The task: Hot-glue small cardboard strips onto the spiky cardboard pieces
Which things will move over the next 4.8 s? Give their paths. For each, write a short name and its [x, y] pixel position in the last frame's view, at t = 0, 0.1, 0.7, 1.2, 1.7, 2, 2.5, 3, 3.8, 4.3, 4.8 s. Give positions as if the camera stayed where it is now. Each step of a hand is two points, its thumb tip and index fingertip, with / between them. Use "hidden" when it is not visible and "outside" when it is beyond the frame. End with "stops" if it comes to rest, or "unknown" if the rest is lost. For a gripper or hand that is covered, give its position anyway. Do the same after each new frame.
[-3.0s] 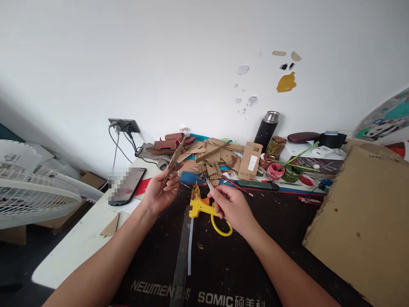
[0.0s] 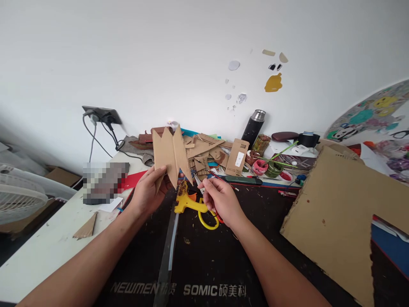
spiky cardboard piece: [171, 154] [176, 157] [173, 175] [154, 154] [155, 154] [156, 158] [159, 158] [157, 155] [157, 156] [160, 158] [157, 157]
left hand: [169, 167]/[171, 162] [173, 170]/[174, 166] [172, 180]/[187, 171] [157, 159]/[157, 153] [161, 161]/[161, 153] [162, 164]/[160, 161] [165, 168]/[164, 163] [162, 163]/[159, 156] [162, 166]/[156, 165] [167, 168]/[165, 165] [162, 166]/[158, 165]
right hand: [202, 178]/[199, 189] [202, 177]/[199, 189] [195, 190]/[200, 204] [209, 173]/[215, 192] [192, 190]/[192, 192] [191, 193]/[191, 191] [194, 190]/[193, 199] [193, 191]/[191, 190] [196, 190]/[192, 195] [192, 192]/[191, 188] [195, 190]/[191, 195]

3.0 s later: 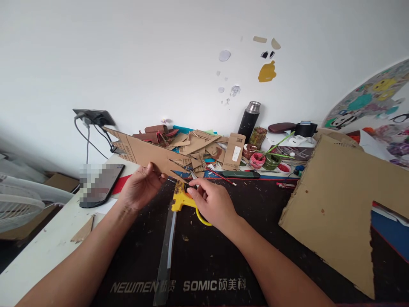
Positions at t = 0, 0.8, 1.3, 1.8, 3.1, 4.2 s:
spiky cardboard piece: [149, 154] [149, 155] [153, 157] [149, 156] [132, 165] [126, 163]
yellow hot glue gun: [181, 199] [181, 199] [181, 199] [181, 199] [181, 199] [206, 170]
left hand: [155, 162]/[152, 156] [156, 165]/[149, 165] [160, 167]/[159, 164] [155, 165]/[151, 165] [147, 167]/[146, 160] [145, 167]/[140, 162]
right hand: [189, 189]/[187, 188] [192, 187]/[188, 192] [188, 189]/[187, 185] [191, 188]/[188, 193] [185, 210]/[187, 195] [209, 167]/[200, 175]

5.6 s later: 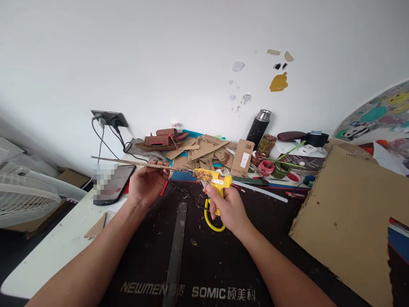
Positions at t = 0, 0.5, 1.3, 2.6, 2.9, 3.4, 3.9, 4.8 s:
left hand: [156, 168]/[152, 163] [152, 163]/[147, 162] [152, 165]/[147, 162] [150, 165]/[147, 161] [149, 164]/[146, 161] [149, 164]/[144, 161] [151, 165]/[147, 161] [150, 165]/[148, 161]
right hand: [206, 183]/[205, 197] [204, 186]/[209, 205] stops

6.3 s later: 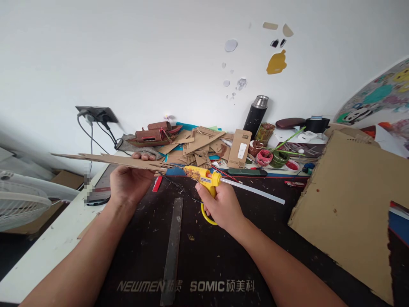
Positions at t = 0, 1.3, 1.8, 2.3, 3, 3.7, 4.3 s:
spiky cardboard piece: [117, 161] [121, 161] [105, 157] [114, 159] [115, 158] [135, 167] [142, 170]
yellow hot glue gun: [205, 179] [207, 177] [201, 183] [200, 181] [192, 186] [187, 196] [187, 196]
left hand: [137, 159]/[132, 157] [141, 163]/[138, 158] [132, 160]/[123, 155] [134, 159]/[130, 156] [133, 161]/[130, 156] [152, 165]/[149, 162] [157, 165]/[156, 166]
right hand: [196, 184]/[204, 198] [197, 182]/[205, 198] [195, 187]/[200, 189] [194, 185]/[201, 181] [193, 192]/[197, 186] [193, 187]/[195, 179] [196, 186]/[195, 185]

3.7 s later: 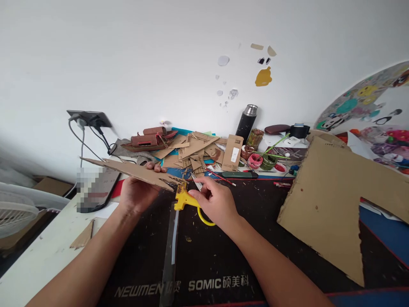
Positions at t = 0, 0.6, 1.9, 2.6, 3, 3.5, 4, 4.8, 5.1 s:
spiky cardboard piece: [133, 172] [141, 175] [134, 170] [142, 174] [142, 174] [142, 174] [142, 174] [133, 167] [150, 156]
left hand: [151, 169]/[146, 167] [155, 169]/[154, 170] [148, 172]/[146, 166] [156, 170]/[155, 170] [157, 170]/[156, 171] [157, 170]/[155, 170] [156, 169]/[154, 170] [150, 168]/[146, 164] [155, 169]/[151, 164]
right hand: [190, 190]/[192, 182] [193, 189]/[191, 188] [205, 177]/[210, 194] [193, 191]/[193, 188] [194, 190]/[194, 191] [194, 190]/[193, 191] [194, 189]/[193, 190] [211, 172]/[214, 177] [210, 172]/[216, 186]

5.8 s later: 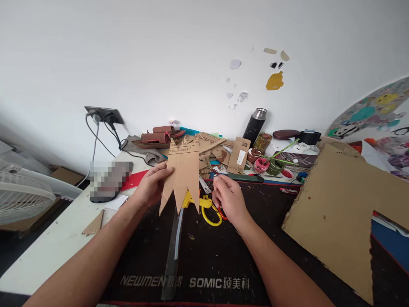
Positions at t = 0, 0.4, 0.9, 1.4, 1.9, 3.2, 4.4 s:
spiky cardboard piece: [183, 172] [189, 179] [212, 170] [217, 168] [218, 167] [220, 166] [203, 177]
left hand: [175, 169]/[175, 166] [181, 174]/[180, 172] [187, 174]/[190, 181] [194, 185]/[187, 195] [196, 191]/[187, 200] [195, 190]/[185, 199] [187, 184]/[197, 175]
right hand: [211, 176]/[218, 191] [207, 178]/[206, 192] [220, 169]/[216, 178] [224, 168]/[220, 177] [224, 168]/[220, 178] [224, 167]/[220, 176] [213, 173]/[209, 186]

